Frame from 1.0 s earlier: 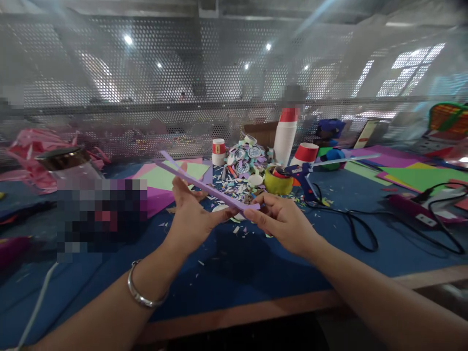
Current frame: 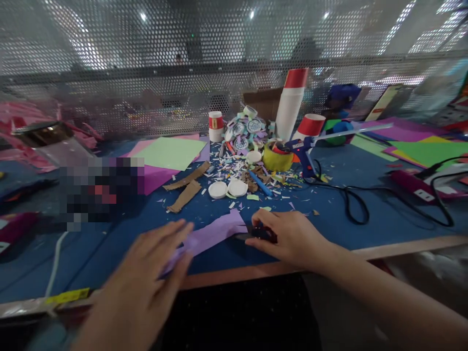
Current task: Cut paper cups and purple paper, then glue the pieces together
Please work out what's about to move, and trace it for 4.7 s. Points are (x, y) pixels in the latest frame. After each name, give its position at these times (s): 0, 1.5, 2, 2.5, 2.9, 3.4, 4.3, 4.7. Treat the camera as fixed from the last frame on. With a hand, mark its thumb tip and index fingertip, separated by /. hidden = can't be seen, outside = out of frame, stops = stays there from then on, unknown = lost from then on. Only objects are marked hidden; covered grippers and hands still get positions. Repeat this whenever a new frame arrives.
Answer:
purple paper sheet: (207, 237) (238, 228) (240, 227) (238, 225) (239, 229) (238, 229) (238, 233) (243, 233)
scissors with dark red handles: (256, 232) (267, 240) (264, 240) (261, 240) (259, 240) (254, 239) (254, 243) (265, 249)
right hand: (249, 240)/(254, 230) (264, 246)/(265, 235) (261, 246)/(261, 232) (259, 247)/(258, 234) (255, 248)/(255, 234) (249, 247)/(246, 234) (250, 250)/(246, 235) (264, 255)/(255, 239)

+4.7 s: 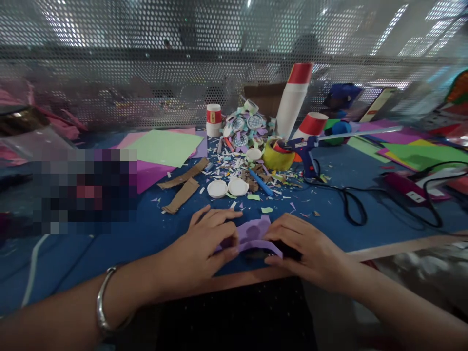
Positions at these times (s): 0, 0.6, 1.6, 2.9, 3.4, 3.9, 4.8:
purple paper sheet: (247, 236) (258, 237) (260, 238) (255, 241) (253, 242) (247, 243) (248, 242)
scissors with dark red handles: (270, 253) (288, 258) (283, 260) (271, 262) (256, 268) (245, 272) (223, 278)
left hand: (240, 250)/(239, 252) (254, 263)/(276, 251) (250, 256)/(273, 249) (252, 257)/(270, 248) (252, 257)/(267, 248) (250, 257)/(263, 251) (240, 262)/(264, 249)
right hand: (269, 259)/(260, 242) (287, 264)/(279, 251) (301, 259)/(284, 264) (291, 262)/(275, 274) (276, 269)/(262, 279) (265, 271)/(249, 278) (235, 280)/(228, 295)

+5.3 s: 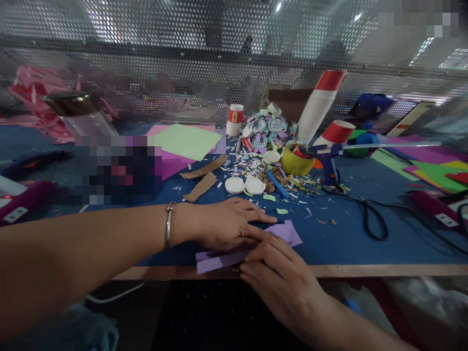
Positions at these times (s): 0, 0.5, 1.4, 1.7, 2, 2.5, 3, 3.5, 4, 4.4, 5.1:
purple paper sheet: (241, 253) (252, 181) (241, 172) (244, 171) (244, 166) (242, 167) (245, 172) (247, 171) (246, 164) (243, 163) (237, 149)
scissors with dark red handles: (238, 268) (293, 202) (254, 177) (256, 175) (257, 172) (255, 169) (258, 172) (260, 175) (256, 169) (256, 167) (247, 168)
left hand: (259, 244)/(278, 242) (230, 152)/(237, 151) (238, 158)/(237, 165) (242, 160)/(243, 159) (245, 159)/(242, 159) (238, 153)/(237, 150) (242, 158)/(243, 155) (244, 159)/(245, 154) (245, 159)/(238, 161) (237, 154)/(236, 154) (236, 151)/(225, 163)
right hand: (248, 270)/(241, 277) (274, 196)/(272, 201) (249, 160)/(252, 172) (252, 160)/(258, 174) (254, 159)/(260, 175) (255, 159)/(258, 175) (258, 160)/(263, 178) (256, 163)/(262, 178) (253, 173)/(252, 172) (257, 172)/(253, 164) (255, 173)/(252, 162)

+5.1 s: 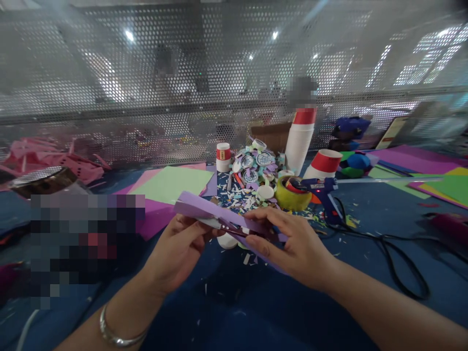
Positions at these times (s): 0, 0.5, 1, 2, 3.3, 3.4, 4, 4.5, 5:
purple paper sheet: (222, 216) (224, 220) (224, 221) (198, 203) (174, 208) (172, 208) (194, 209) (203, 214) (203, 216)
scissors with dark red handles: (238, 231) (237, 233) (240, 227) (233, 224) (240, 246) (242, 248) (250, 238) (252, 230) (255, 228)
left hand: (220, 219)/(209, 239) (229, 228)/(224, 217) (223, 218)/(222, 217) (201, 204)/(197, 201) (192, 203)/(190, 200) (189, 201)/(185, 198) (201, 206)/(193, 216) (218, 216)/(221, 203) (218, 218)/(222, 205)
right hand: (248, 238)/(244, 221) (248, 240)/(244, 227) (250, 233)/(246, 219) (254, 237)/(255, 239) (241, 250)/(240, 246) (243, 257)/(242, 249) (242, 246)/(247, 244) (247, 234)/(254, 244) (250, 232)/(260, 248)

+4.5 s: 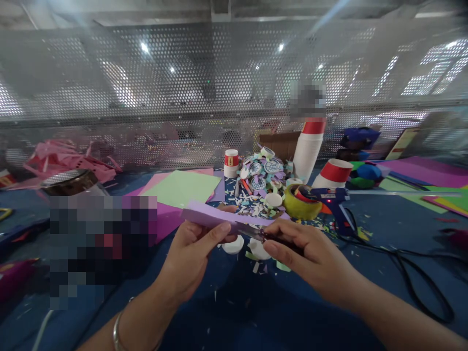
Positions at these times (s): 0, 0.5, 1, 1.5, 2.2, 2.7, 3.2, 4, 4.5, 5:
purple paper sheet: (222, 218) (223, 221) (227, 225) (232, 232) (231, 236) (202, 205) (201, 206) (205, 221) stops
scissors with dark red handles: (266, 237) (269, 234) (270, 236) (268, 236) (269, 235) (274, 233) (268, 256) (257, 295) (274, 302) (274, 302)
narrow purple paper strip: hidden hidden hidden hidden hidden (239, 244) (237, 245) (225, 220) (245, 243) (263, 247)
left hand: (233, 221)/(235, 209) (233, 223)/(236, 211) (240, 228)/(244, 220) (244, 232)/(247, 226) (244, 232)/(236, 237) (187, 201)/(183, 198) (189, 193)/(183, 186) (233, 223)/(228, 222) (255, 248)/(251, 227) (257, 261)/(262, 268)
right hand: (262, 241)/(267, 251) (265, 239)/(274, 255) (265, 239)/(273, 256) (264, 238)/(275, 259) (265, 239)/(278, 261) (267, 235)/(277, 250) (259, 262)/(270, 265) (261, 304)/(269, 295) (263, 271)/(249, 262) (264, 249)/(272, 251)

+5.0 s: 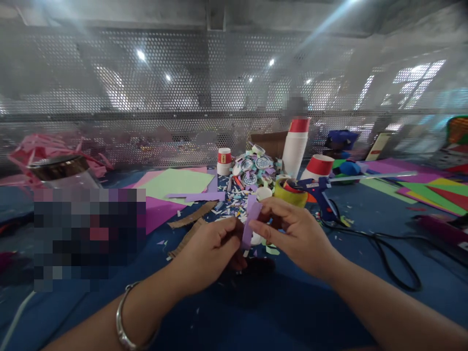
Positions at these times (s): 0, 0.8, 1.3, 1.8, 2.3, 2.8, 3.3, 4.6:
scissors with dark red handles: (254, 265) (254, 265) (254, 265) (254, 265) (254, 265) (254, 265) (244, 268) (247, 220)
narrow purple paper strip: (250, 224) (251, 227) (249, 244) (247, 250) (253, 244) (253, 244) (216, 217) (238, 236)
left hand: (245, 239)/(250, 245) (256, 252)/(245, 264) (256, 240)/(252, 256) (258, 237)/(255, 259) (264, 266)/(256, 272) (265, 273)/(263, 272) (228, 207)/(226, 213) (242, 221)/(241, 224)
right hand: (250, 223)/(258, 227) (253, 219)/(261, 214) (250, 223)/(251, 206) (249, 222)/(250, 215) (254, 215)/(258, 212) (254, 212)/(258, 214) (245, 260)/(246, 257) (245, 222)/(241, 212)

